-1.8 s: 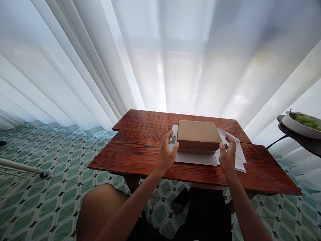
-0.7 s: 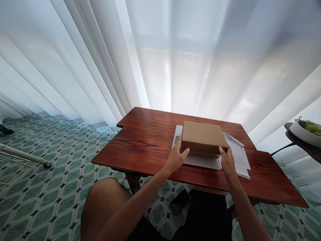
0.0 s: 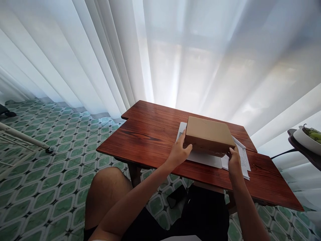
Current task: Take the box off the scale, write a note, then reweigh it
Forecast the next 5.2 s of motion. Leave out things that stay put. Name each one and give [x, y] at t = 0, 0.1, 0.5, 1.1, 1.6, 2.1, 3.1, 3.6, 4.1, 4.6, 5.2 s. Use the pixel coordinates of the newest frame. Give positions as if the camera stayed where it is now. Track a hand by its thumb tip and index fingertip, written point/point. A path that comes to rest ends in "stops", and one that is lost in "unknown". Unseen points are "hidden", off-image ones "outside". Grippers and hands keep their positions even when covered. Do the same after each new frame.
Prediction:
brown cardboard box: [209, 136] [208, 135] [200, 131] [178, 124] [162, 122] [156, 125] [152, 129] stops
left hand: [191, 144]/[186, 129] [190, 143]/[185, 128] [181, 140]/[177, 125] [158, 132]/[154, 118] [142, 127]/[137, 116] [138, 124]/[133, 117] [135, 126]/[131, 124] [133, 129]/[130, 128] [133, 129]/[126, 120] [172, 149]/[178, 143] [205, 182]/[209, 181]
right hand: [230, 148]/[227, 138] [229, 147]/[226, 137] [222, 143]/[220, 132] [201, 133]/[197, 125] [183, 127]/[182, 121] [173, 131]/[174, 125] [165, 140]/[168, 131] [165, 140]/[169, 130] [175, 144]/[175, 136] [198, 159]/[196, 163] [223, 173]/[221, 177]

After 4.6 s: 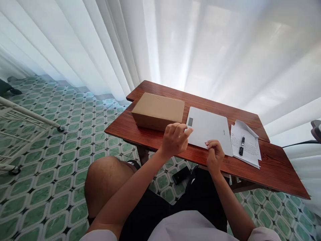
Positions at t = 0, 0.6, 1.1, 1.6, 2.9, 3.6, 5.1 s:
black pen: [242, 146] [242, 146] [242, 146] [237, 146] [267, 148] [279, 158] [277, 159]
left hand: [184, 134]/[192, 129] [215, 169]/[220, 167] [225, 178]/[227, 176] [249, 180]/[249, 179] [259, 171]/[257, 169] [255, 168]/[254, 166] [252, 170]/[253, 167]
right hand: [211, 146]/[208, 150] [234, 161]/[232, 164] [253, 151]/[247, 148] [243, 141]/[238, 141] [260, 137]/[256, 135] [257, 149]/[262, 158] [256, 149]/[260, 156]

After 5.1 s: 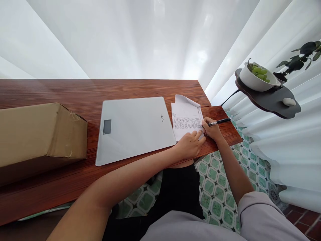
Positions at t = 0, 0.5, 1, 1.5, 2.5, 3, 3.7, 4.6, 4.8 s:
black pen: [217, 123] [218, 122] [218, 122] [217, 121] [218, 121] [218, 120] [214, 124] [193, 116] [193, 118]
right hand: [200, 121]/[205, 126] [201, 120]/[206, 126] [201, 120]/[205, 126] [201, 121]/[205, 127] [202, 121]/[205, 126] [203, 121]/[206, 126] [207, 115]/[208, 114] [204, 117]/[203, 115] [205, 117]/[204, 121]

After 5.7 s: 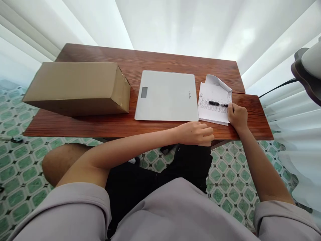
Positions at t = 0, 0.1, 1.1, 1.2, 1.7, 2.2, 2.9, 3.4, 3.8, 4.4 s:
brown cardboard box: [79, 88] [79, 88] [79, 88] [79, 88] [79, 88] [79, 88] [83, 91] [88, 90] [89, 90] [86, 76]
left hand: [209, 137]/[207, 136] [196, 133]/[195, 133] [163, 131]/[160, 133] [162, 130]/[161, 132] [146, 120]/[147, 125] [56, 79]/[68, 88] [37, 83]/[27, 71] [46, 86]/[43, 78] [45, 85]/[42, 78] [31, 72]/[28, 60]

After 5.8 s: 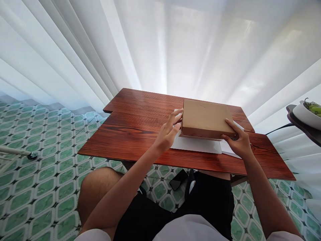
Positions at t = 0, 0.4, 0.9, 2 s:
left hand: [180, 123]/[183, 110] [181, 123]/[184, 112] [180, 123]/[182, 112] [222, 213]/[227, 213]
right hand: [221, 135]/[225, 120] [220, 135]/[223, 121] [219, 136]/[222, 122] [190, 162]/[193, 165]

